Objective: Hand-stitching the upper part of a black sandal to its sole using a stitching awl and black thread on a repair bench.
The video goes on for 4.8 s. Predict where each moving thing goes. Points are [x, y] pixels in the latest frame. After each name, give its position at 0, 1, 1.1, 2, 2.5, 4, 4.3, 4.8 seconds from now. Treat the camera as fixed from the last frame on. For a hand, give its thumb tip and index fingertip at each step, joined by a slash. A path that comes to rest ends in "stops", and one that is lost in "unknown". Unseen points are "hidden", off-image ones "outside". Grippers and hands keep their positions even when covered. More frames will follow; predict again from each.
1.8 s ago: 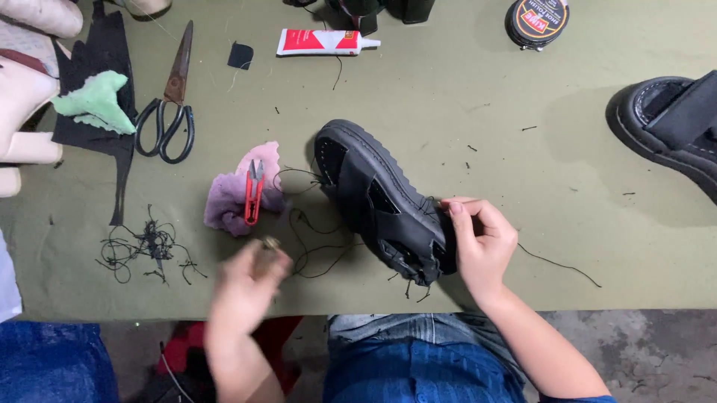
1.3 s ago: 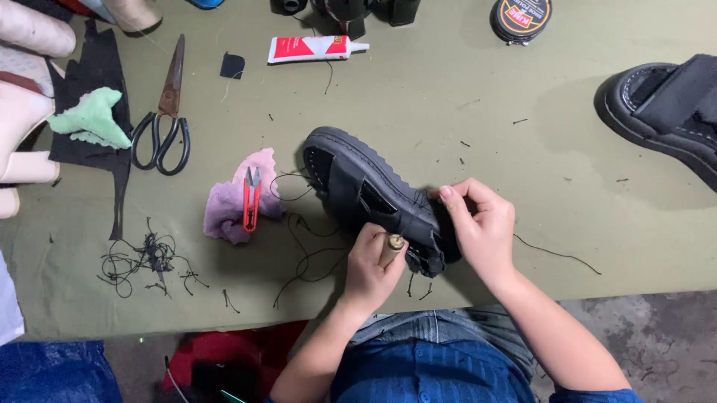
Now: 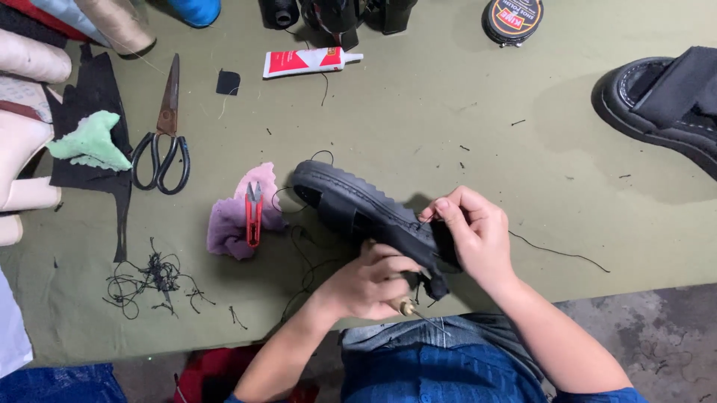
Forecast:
black strap sandal: [372, 218] [377, 208] [377, 208] [390, 189] [394, 199] [406, 189] [395, 202] [391, 205]
wooden-handled stitching awl: [406, 307] [375, 279] [376, 279] [334, 220] [322, 216] [331, 234] [286, 310] [386, 264]
long black stitching thread: [423, 219] [427, 210] [429, 210] [453, 196] [537, 182] hidden [526, 170] [526, 170]
left hand: [410, 296]/[397, 293] [374, 283]/[368, 275] [376, 283]/[370, 275] [355, 243]/[342, 243] [341, 237]/[336, 240] [373, 241]/[362, 250] [332, 313]/[328, 313] [396, 267]/[387, 276]
right hand: [440, 198]/[436, 222] [447, 181]/[447, 201] [449, 181]/[449, 199] [487, 165]/[489, 184] [705, 149]/[702, 154] unknown

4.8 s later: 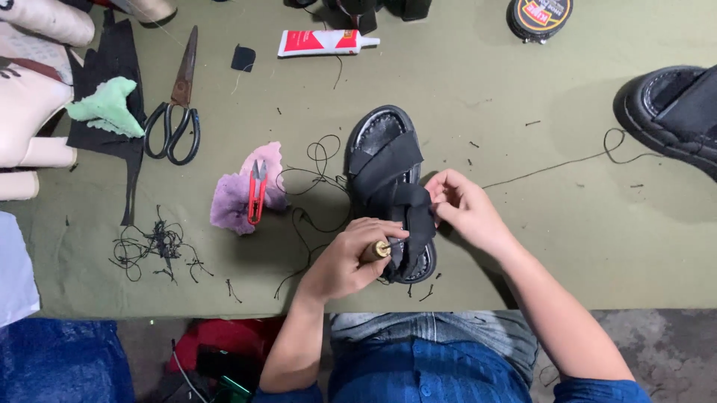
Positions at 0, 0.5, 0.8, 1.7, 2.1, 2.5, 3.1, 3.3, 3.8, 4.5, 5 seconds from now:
wooden-handled stitching awl: [380, 250] [336, 227] [305, 177] [398, 204] [406, 208] [400, 205] [395, 202] [404, 212] [386, 201] [377, 199] [378, 206]
left hand: [390, 253]/[380, 261] [354, 237]/[356, 240] [303, 188]/[299, 186] [394, 208]/[400, 200] [396, 211]/[403, 198] [397, 213]/[397, 201] [394, 208]/[399, 197] [399, 211]/[401, 202] [393, 205]/[393, 205] [393, 199]/[393, 201] [400, 205]/[396, 205]
right hand: [431, 211]/[427, 192] [420, 209]/[417, 188] [433, 200]/[416, 179] [431, 192]/[432, 167] [430, 190]/[427, 163] stops

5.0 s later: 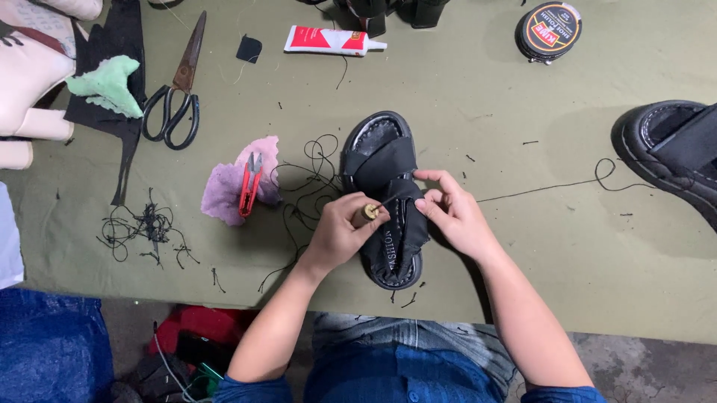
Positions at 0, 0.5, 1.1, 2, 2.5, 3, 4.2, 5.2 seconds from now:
black strap sandal: [388, 193] [386, 199] [389, 198] [393, 194] [383, 195] [382, 195] [379, 191] [356, 197]
wooden-handled stitching awl: [369, 213] [315, 223] [354, 232] [374, 222] [378, 217] [382, 217] [360, 222] [338, 230]
long black stitching thread: [533, 189] [533, 189] [533, 189] [533, 189] [533, 189] [533, 189] [525, 191] [458, 198]
left hand: [391, 214]/[387, 213] [316, 236]/[308, 216] [346, 241]/[347, 224] [373, 237]/[373, 210] [378, 229]/[380, 206] [383, 229]/[384, 206] [364, 227]/[365, 214] [345, 233]/[344, 224]
right hand: [422, 203]/[419, 176] [411, 239]/[453, 196] [424, 237]/[427, 216] [400, 270]/[407, 241] [396, 269]/[400, 243] [397, 268]/[399, 243] [452, 199]/[444, 193] [426, 179]/[426, 170]

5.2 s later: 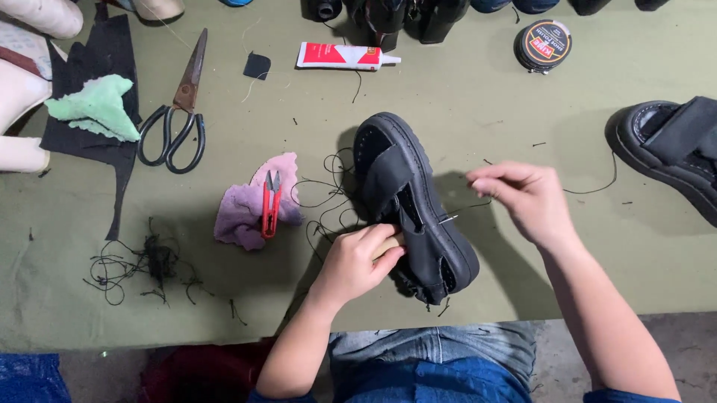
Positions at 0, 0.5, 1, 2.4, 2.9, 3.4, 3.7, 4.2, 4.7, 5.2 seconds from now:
wooden-handled stitching awl: [391, 243] [391, 244] [393, 242] [402, 239] [402, 241] [402, 241] [402, 243] [396, 252] [398, 259] [378, 270]
long black stitching thread: [484, 201] [469, 210] [467, 216] [535, 195] [544, 192] [546, 192] [548, 191] [545, 191] [549, 193] [338, 223]
left hand: [399, 245]/[397, 236] [399, 245]/[396, 237] [399, 246]/[396, 238] [416, 241]/[411, 229] [417, 242]/[410, 230] [412, 246]/[407, 237] [410, 251]/[402, 238] [394, 259]/[396, 254] [398, 274]/[390, 252] [378, 282]/[372, 266]
right hand: [475, 184]/[473, 175] [467, 218]/[469, 213] [462, 231]/[471, 215] [482, 220]/[466, 216] [442, 253]/[463, 216] [444, 239]/[461, 213] [445, 237]/[459, 212] [441, 244]/[454, 218] [449, 236]/[458, 207] [457, 232]/[458, 201]

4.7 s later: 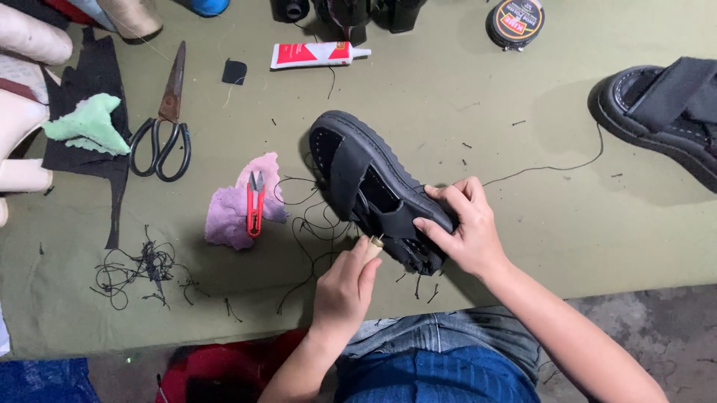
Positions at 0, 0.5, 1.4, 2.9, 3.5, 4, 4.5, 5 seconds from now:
wooden-handled stitching awl: [373, 246] [353, 258] [359, 251] [295, 261] [300, 255] [293, 239] [278, 207] [231, 104]
long black stitching thread: [527, 170] [319, 218] [322, 217] [324, 219] [316, 219] [320, 226] [328, 238] [346, 268]
left hand: [373, 261]/[365, 240] [353, 270]/[348, 255] [365, 264]/[353, 249] [312, 266]/[293, 264] [306, 261]/[301, 259] unknown
right hand: [420, 220]/[429, 191] [429, 216]/[430, 185] [416, 196]/[410, 190] [410, 187]/[408, 185] [407, 188]/[407, 184] [406, 191]/[407, 186] [408, 190]/[408, 190] [410, 193]/[410, 192]

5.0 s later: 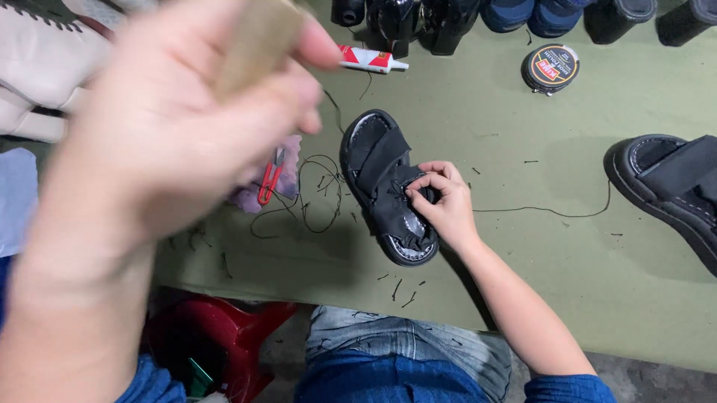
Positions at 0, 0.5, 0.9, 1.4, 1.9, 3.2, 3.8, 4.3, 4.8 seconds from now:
wooden-handled stitching awl: [260, 45] [226, 199] [347, 218] [332, 209] [376, 191] [379, 179] [382, 189] [385, 177] [388, 175]
long black stitching thread: [316, 196] [313, 193] [317, 172] [310, 184] [302, 212] stops
left hand: [290, 93]/[312, 79] [221, 219]/[231, 210] [337, 208]/[340, 209] [334, 217]/[336, 204] [394, 203]/[389, 199] [392, 187]/[384, 181] [390, 195]/[387, 181] [388, 184]/[383, 185] [391, 182]/[386, 186]

